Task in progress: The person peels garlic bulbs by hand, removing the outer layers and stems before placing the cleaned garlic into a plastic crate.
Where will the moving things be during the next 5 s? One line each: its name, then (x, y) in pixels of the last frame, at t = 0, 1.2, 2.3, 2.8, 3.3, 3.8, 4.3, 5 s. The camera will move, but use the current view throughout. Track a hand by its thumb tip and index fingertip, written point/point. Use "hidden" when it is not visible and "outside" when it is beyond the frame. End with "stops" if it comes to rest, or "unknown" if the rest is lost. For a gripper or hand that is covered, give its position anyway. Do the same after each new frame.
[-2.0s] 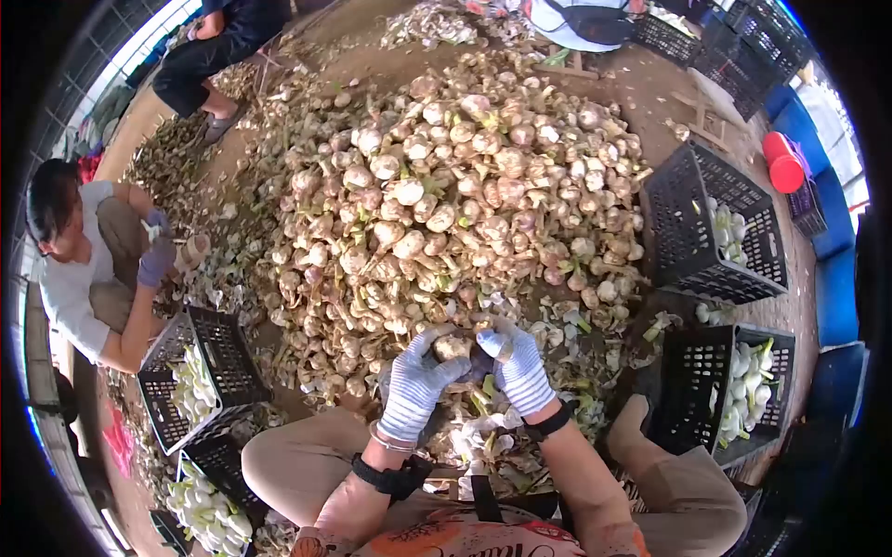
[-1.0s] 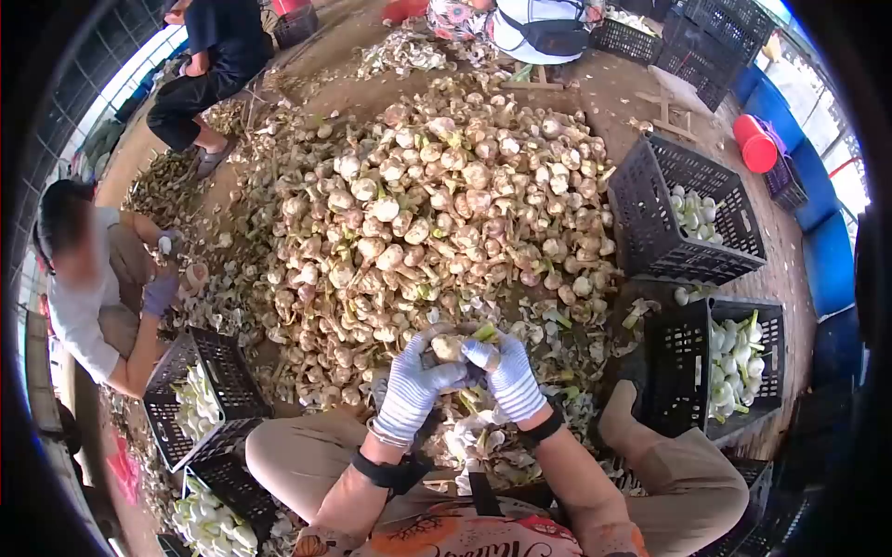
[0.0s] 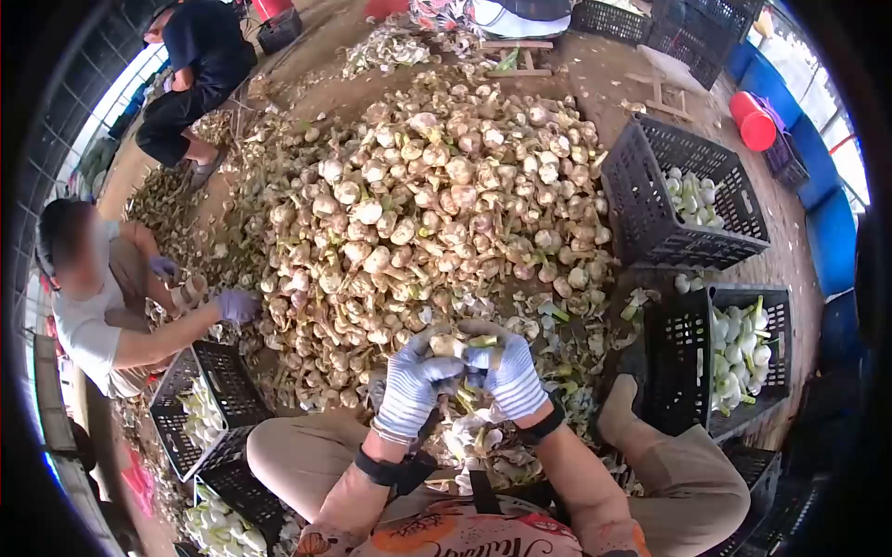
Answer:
garlic bulb with short green stem: (446, 345) (466, 338) (490, 350) (501, 329) (490, 338) (671, 209) hidden hidden
left hand: (453, 363)/(450, 335) (483, 340)/(464, 317) (450, 339)/(440, 321) (456, 365)/(453, 355) (466, 357)/(472, 363) (485, 399)/(490, 389) (505, 380)/(502, 367) (490, 361)/(479, 326)
right hand: (469, 357)/(464, 331) (481, 345)/(475, 328) (491, 347)/(495, 337) (512, 319)/(508, 319) (510, 328)/(507, 326) (675, 233)/(661, 215) (552, 299)/(551, 284) (498, 323)/(502, 305)

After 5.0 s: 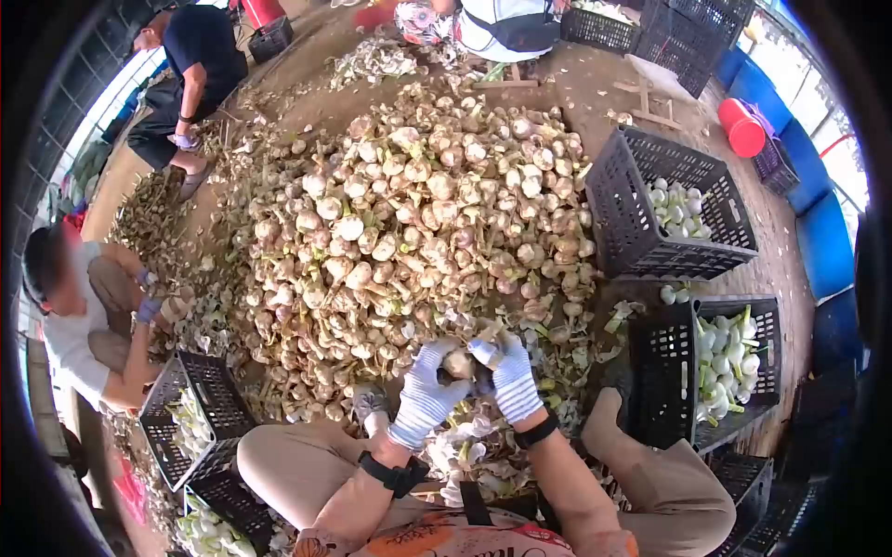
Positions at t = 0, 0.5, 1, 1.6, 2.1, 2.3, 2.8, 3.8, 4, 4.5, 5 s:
garlic bulb with green stem: (457, 365) (440, 372) (439, 360) (440, 376) (462, 364) (466, 376) (484, 374) (445, 387) (436, 394) hidden hidden
garlic bulb with pale stem: hidden hidden hidden hidden hidden hidden hidden hidden hidden (476, 333) (452, 376)
left hand: (467, 379)/(455, 344) (444, 388)/(442, 354) (448, 377)/(440, 349) (414, 347)/(441, 357) (467, 377)/(450, 342) (438, 365)/(433, 342) (452, 362)/(466, 372) (449, 363)/(447, 353) (440, 375)/(447, 366) (478, 366)/(454, 330) (453, 387)/(449, 351)
right hand: (475, 341)/(480, 323) (468, 366)/(465, 344) (466, 371)/(460, 351) (468, 383)/(459, 354) (478, 349)/(473, 339) (487, 345)/(479, 348) (506, 345)/(491, 347) (486, 352)/(476, 360) (530, 319)/(534, 316) (509, 316)/(502, 314) (467, 353)/(465, 343)

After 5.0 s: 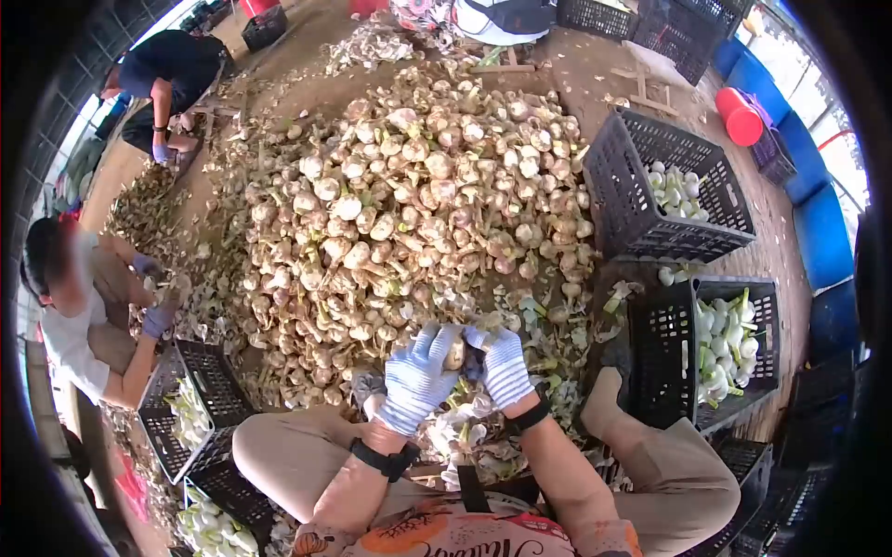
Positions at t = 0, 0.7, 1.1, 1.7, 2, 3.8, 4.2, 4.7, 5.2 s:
garlic bulb with green stem: hidden hidden hidden hidden (425, 396) hidden hidden (400, 381) (396, 369)
garlic bulb with pale stem: (453, 352) (445, 348) (435, 347) (445, 341) (434, 356) (435, 342) (439, 342) (426, 340) (410, 321)
left hand: (455, 364)/(450, 326) (465, 372)/(439, 332) (451, 366)/(434, 332) (469, 374)/(441, 319) (434, 373)/(449, 355) (418, 358)/(418, 343) (435, 383)/(442, 368) (394, 351)/(399, 336) (378, 329)/(406, 329)
right hand: (468, 329)/(466, 319) (464, 332)/(462, 331) (464, 346)/(458, 320) (474, 341)/(465, 337) (475, 355)/(466, 345) (532, 323)/(528, 309) (464, 350)/(471, 345) (469, 350)/(468, 352) (492, 330)/(491, 301)

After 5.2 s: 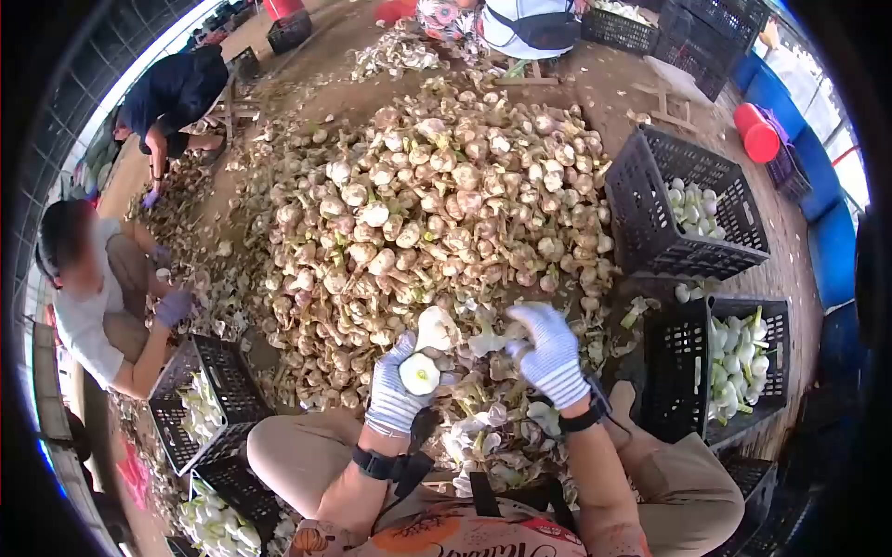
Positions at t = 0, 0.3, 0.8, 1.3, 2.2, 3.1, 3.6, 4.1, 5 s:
garlic bulb with green stem: (420, 375) (431, 378) (439, 379) (616, 337) hidden hidden hidden hidden hidden
garlic bulb with pale stem: (436, 329) (452, 334) (465, 341) (642, 309) hidden hidden hidden hidden hidden
garlic bulb with thick stem: hidden hidden hidden hidden hidden (464, 376) (417, 433) (448, 410) (451, 367)
left hand: (405, 334)/(431, 336) (421, 341)/(450, 345) (436, 349)/(448, 344) (551, 366)/(498, 292) (479, 341)/(484, 331) (485, 408)/(468, 357) (395, 434)/(414, 391) (468, 437)/(452, 388) (420, 351)/(415, 338)
right hand: (515, 340)/(516, 312) (483, 350)/(478, 336) (491, 331)/(494, 300) (672, 325)/(642, 289) (569, 315)/(572, 308) (485, 356)/(487, 330) (452, 437)/(447, 391) (480, 422)/(470, 391) (477, 341)/(466, 346)

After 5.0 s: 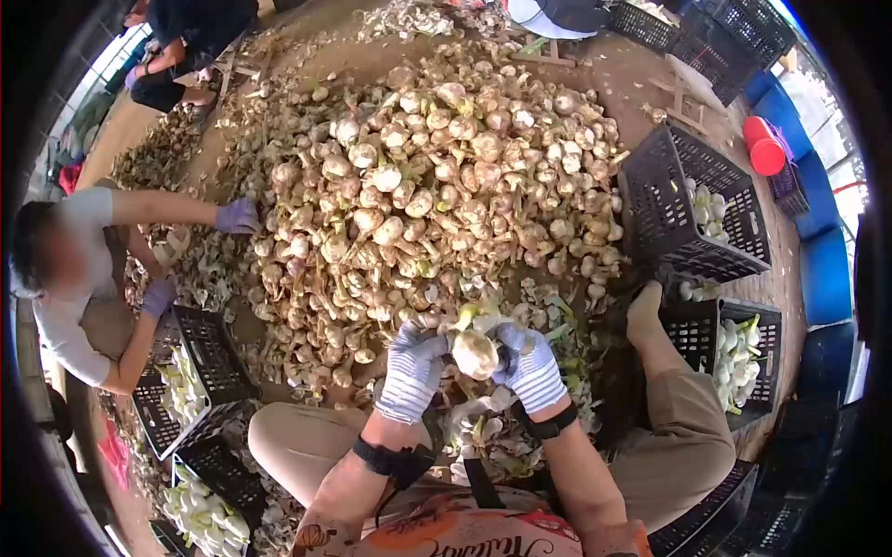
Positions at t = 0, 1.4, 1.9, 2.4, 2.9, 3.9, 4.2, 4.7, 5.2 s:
garlic bulb with short stem: hidden hidden hidden (445, 332) (478, 346) (458, 360) (468, 341) (458, 355) (491, 359)
left hand: (442, 335)/(436, 320) (469, 380)/(469, 357) (450, 360)/(444, 343) (456, 339)/(447, 313) (478, 371)/(497, 342) (444, 356)/(449, 321) (472, 356)/(468, 324) (440, 337)/(475, 345) (451, 344)/(443, 326)
right hand: (505, 327)/(487, 330) (406, 200)/(413, 173) (442, 285)/(435, 266) (494, 316)/(482, 310) (497, 347)/(496, 325) (479, 369)/(474, 334) (486, 363)/(489, 342) (490, 340)/(488, 319) (497, 348)/(495, 341)

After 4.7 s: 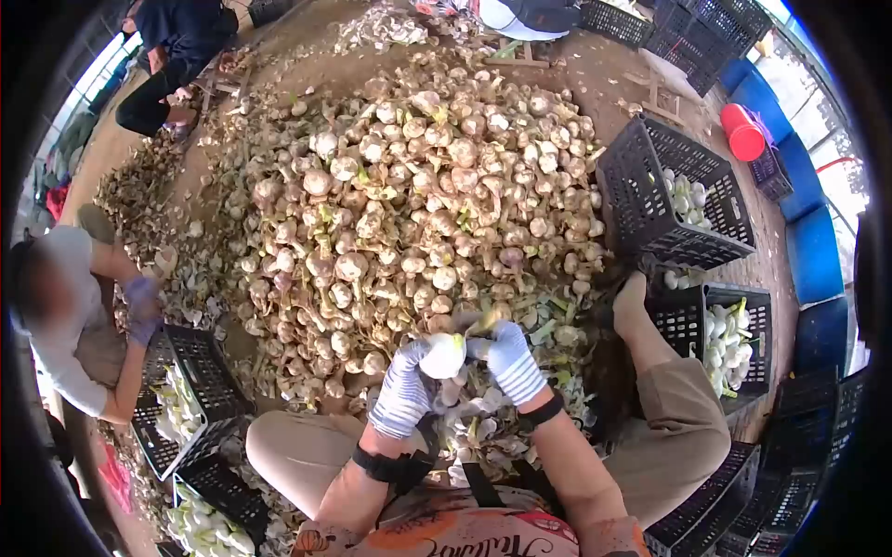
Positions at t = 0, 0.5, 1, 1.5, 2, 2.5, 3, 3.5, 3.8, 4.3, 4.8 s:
garlic bulb with short stem: (443, 356) (478, 359) (500, 335) hidden hidden hidden hidden hidden hidden hidden hidden
garlic bulb with long green stem: (569, 336) (569, 336) (569, 336) (569, 336) (529, 317) (456, 349) (462, 364) (464, 350) (454, 363) (455, 349) (480, 371)
left hand: (423, 339)/(460, 345) (437, 346)/(428, 329) (469, 425)/(473, 407) (488, 398)/(475, 386) (493, 361)/(482, 342) (468, 364)/(451, 333) (467, 380)/(462, 354) (474, 371)/(459, 330) (442, 351)/(455, 344) (427, 338)/(464, 343) (451, 356)/(440, 322)
right hand: (474, 340)/(471, 319) (483, 348)/(481, 341) (516, 327)/(508, 328) (637, 300)/(631, 289) (521, 329)/(529, 312) (482, 333)/(481, 330) (479, 347)/(477, 343) (482, 354)/(481, 331) (480, 362)/(474, 344) (513, 335)/(508, 322) (499, 349)/(493, 346)

